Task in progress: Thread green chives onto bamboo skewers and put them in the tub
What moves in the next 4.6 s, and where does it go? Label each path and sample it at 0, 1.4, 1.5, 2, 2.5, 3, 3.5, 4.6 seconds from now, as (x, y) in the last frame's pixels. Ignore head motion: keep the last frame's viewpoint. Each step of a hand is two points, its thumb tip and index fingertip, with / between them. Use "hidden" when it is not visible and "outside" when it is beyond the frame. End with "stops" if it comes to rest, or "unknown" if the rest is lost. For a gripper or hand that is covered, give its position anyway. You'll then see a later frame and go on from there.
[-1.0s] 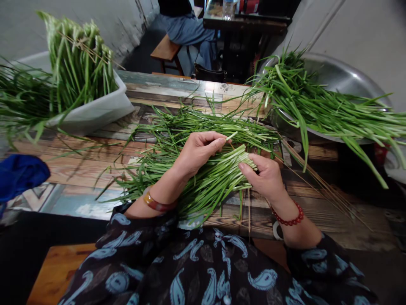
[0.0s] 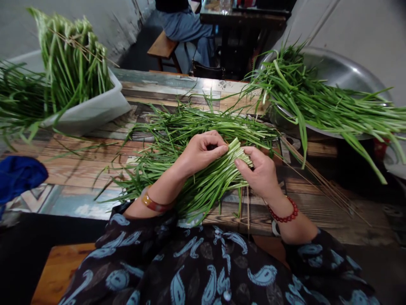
left hand: (231, 149)/(228, 155) (242, 127)/(243, 127) (245, 125)/(245, 127) (235, 138)/(228, 140) (230, 144)/(225, 147) stops
right hand: (236, 161)/(234, 154) (232, 173)/(232, 165) (232, 173)/(233, 166) (233, 166)/(237, 169) (237, 163)/(233, 160) (236, 163)/(232, 160) stops

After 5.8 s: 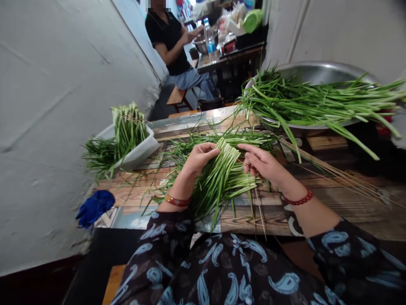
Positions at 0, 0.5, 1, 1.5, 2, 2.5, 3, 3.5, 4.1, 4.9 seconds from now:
bamboo skewer threaded with green chives: (220, 168) (220, 171) (221, 170) (224, 172) (227, 171) (227, 173) (227, 172) (228, 172) (193, 147) (93, 139)
left hand: (224, 152)/(219, 154) (225, 154)/(226, 151) (224, 151)/(223, 156) (228, 152)/(225, 158) (229, 153)/(226, 159) (230, 155)/(229, 159) (230, 155)/(228, 159) (229, 159)/(226, 159) (186, 159)/(187, 149) (187, 155)/(99, 136)
right hand: (242, 156)/(236, 147) (244, 160)/(238, 159) (246, 157)/(240, 158) (245, 157)/(241, 160) (246, 158)/(242, 161) (243, 159)/(241, 164) (243, 159)/(239, 163) (246, 157)/(242, 159) (244, 117)/(240, 120) (98, 169)/(146, 153)

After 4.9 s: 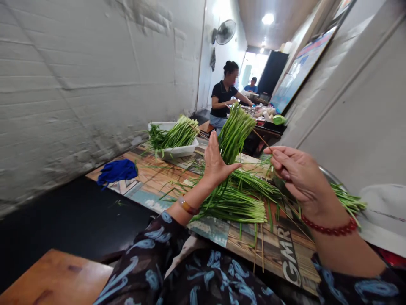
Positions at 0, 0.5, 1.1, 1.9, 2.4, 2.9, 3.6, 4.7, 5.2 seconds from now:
bamboo skewer threaded with green chives: (233, 136) (153, 89) (178, 133) (179, 136) (182, 129) stops
left hand: (244, 167)/(217, 133) (145, 133)/(128, 111) (177, 142)/(171, 133) (182, 142)/(172, 131) (214, 173)/(215, 159) (239, 207)/(246, 191) (265, 187)/(261, 190) (258, 187)/(255, 192) (263, 197)/(258, 201)
right hand: (270, 151)/(264, 154) (191, 126)/(189, 129) (196, 132)/(194, 127) (211, 142)/(210, 138) (277, 190)/(273, 189) (258, 226)/(260, 225) (268, 211)/(268, 215) (274, 194)/(260, 198) (261, 202)/(259, 204)

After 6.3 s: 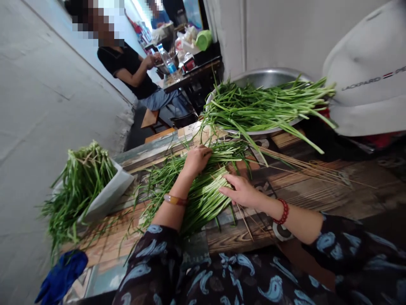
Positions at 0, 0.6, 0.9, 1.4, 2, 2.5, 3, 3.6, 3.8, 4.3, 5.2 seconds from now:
bamboo skewer threaded with green chives: (209, 191) (209, 192) (209, 192) (210, 190) (207, 195) (206, 195) (208, 197) (205, 199) (205, 199) (205, 200) (204, 202)
single green chive stalk: hidden hidden hidden hidden (197, 153) (197, 155) (206, 175) (202, 175) (203, 176) (204, 177) hidden
left hand: (211, 154)/(214, 153) (207, 150)/(208, 151) (204, 147)/(206, 150) (212, 155)/(212, 157) (202, 158)/(204, 159) (200, 160)/(201, 160) (209, 179)/(211, 178) (202, 178)/(207, 179) (204, 178)/(207, 179) (205, 179)/(208, 180) (210, 186)/(211, 189)
right hand: (220, 190)/(223, 190) (220, 190)/(223, 191) (220, 191)/(224, 191) (220, 190)/(225, 191) (221, 190)/(224, 191) (221, 190)/(222, 189) (221, 189)/(218, 182) (215, 187)/(209, 181) (215, 187)/(209, 182) (216, 188)/(210, 183) (215, 189)/(212, 175)

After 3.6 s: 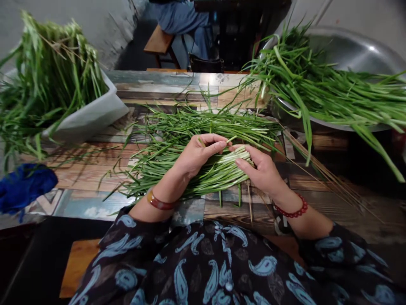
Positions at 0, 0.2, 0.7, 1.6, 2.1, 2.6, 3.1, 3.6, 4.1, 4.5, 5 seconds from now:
left hand: (229, 145)/(229, 148) (229, 146)/(230, 148) (230, 147)/(230, 150) (234, 158)/(231, 161) (224, 153)/(227, 142) (215, 128)/(215, 134) (226, 154)/(229, 145) (227, 146)/(228, 148) stops

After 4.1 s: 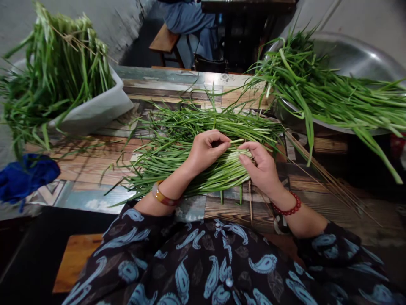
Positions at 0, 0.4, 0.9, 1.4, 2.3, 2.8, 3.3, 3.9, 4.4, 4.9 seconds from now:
bamboo skewer threaded with green chives: (225, 169) (225, 169) (225, 170) (225, 170) (225, 165) (224, 159) (226, 160) (221, 173) (228, 172) (226, 163)
left hand: (230, 144)/(231, 147) (231, 143)/(230, 147) (231, 143)/(231, 148) (231, 145)/(232, 149) (234, 148)/(229, 152) (240, 142)/(226, 147) (237, 143)/(228, 144) (202, 120)/(200, 120) (233, 124)/(235, 124) (241, 126)/(235, 125)
right hand: (241, 157)/(239, 151) (240, 157)/(239, 152) (240, 157)/(239, 152) (240, 157)/(239, 152) (254, 147)/(243, 138) (251, 156)/(250, 164) (249, 158)/(243, 155) (244, 181)/(248, 181) (245, 186)/(247, 184) (245, 166)/(249, 171)

